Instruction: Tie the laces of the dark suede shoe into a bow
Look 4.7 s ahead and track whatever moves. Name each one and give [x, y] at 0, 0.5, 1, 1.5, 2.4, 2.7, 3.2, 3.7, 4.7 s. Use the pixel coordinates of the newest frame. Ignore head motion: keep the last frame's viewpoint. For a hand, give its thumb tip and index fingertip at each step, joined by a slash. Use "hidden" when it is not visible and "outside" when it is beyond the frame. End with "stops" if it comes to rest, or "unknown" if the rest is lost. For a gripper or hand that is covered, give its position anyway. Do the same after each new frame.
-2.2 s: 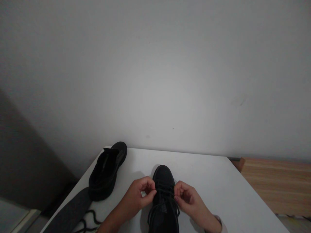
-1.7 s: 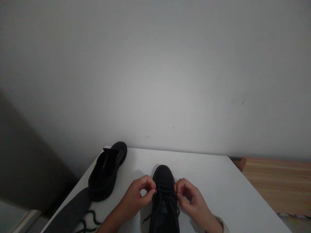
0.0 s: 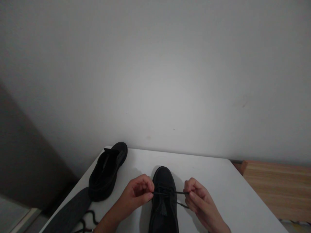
left hand: [154, 195]/[149, 193] [152, 197]/[154, 195] [153, 197]/[153, 197] [149, 180]/[148, 185] [155, 188]/[156, 190] [154, 189]/[155, 192] [153, 188]/[155, 190] [154, 195]/[154, 193] [152, 184]/[151, 188]
right hand: [189, 190]/[187, 193] [178, 194]/[176, 196] [174, 193]/[175, 194] [172, 192]/[175, 196] [175, 188]/[177, 195] [176, 189]/[176, 192] [174, 191]/[175, 194] [174, 192]/[174, 193] [179, 186]/[178, 181]

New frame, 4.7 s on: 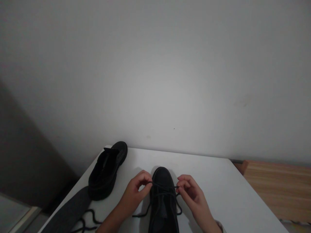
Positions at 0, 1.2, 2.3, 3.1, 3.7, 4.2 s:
right hand: [179, 186]/[178, 181] [181, 184]/[178, 184] [182, 183]/[182, 187] [173, 203]/[180, 203] [173, 200]/[181, 203] [178, 195]/[177, 201]

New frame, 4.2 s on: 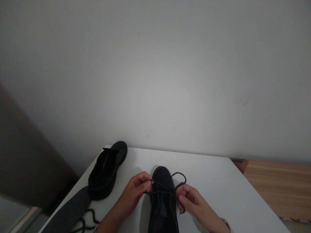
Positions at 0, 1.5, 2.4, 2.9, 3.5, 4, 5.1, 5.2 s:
left hand: [153, 181]/[151, 184] [150, 176]/[149, 180] [139, 173]/[142, 178] [143, 179]/[150, 176] [143, 174]/[143, 190] [154, 184]/[154, 184] [161, 209]/[159, 172] [162, 210]/[161, 173]
right hand: [178, 194]/[177, 200] [198, 173]/[198, 183] [206, 173]/[205, 180] [205, 173]/[204, 183] [202, 176]/[204, 196] [179, 184]/[178, 188] [173, 186]/[169, 187] [173, 186]/[170, 188]

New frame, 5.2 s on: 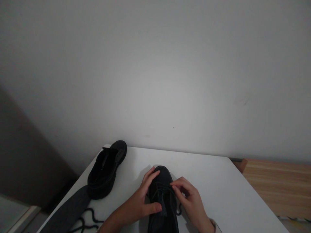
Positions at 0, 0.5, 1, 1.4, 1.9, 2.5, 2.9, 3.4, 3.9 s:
black shoelace: [167, 188] [169, 188] [170, 189] [171, 192] [171, 195] [178, 189] [180, 188] [173, 190] [173, 190]
left hand: [161, 209]/[160, 173] [163, 211]/[163, 176] [155, 191]/[158, 172] [154, 175]/[159, 177] [156, 180]/[158, 173] stops
right hand: [172, 185]/[169, 187] [174, 184]/[172, 186] [177, 181]/[175, 184] [178, 182]/[174, 185] [176, 186]/[173, 188] [196, 174]/[193, 173] [205, 172]/[203, 171] [180, 187]/[183, 194] unknown

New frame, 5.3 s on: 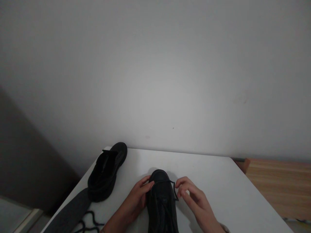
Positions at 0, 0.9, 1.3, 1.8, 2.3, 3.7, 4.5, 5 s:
black shoelace: [173, 190] [178, 205] [179, 197] [184, 185] [189, 177] [178, 183] [155, 179] [176, 174]
right hand: [183, 190]/[180, 199] [177, 201]/[179, 205] [175, 196]/[183, 205] [192, 177]/[189, 189] [202, 171]/[196, 178] [178, 178]/[180, 169] [155, 177]/[155, 182] [183, 167]/[181, 169]

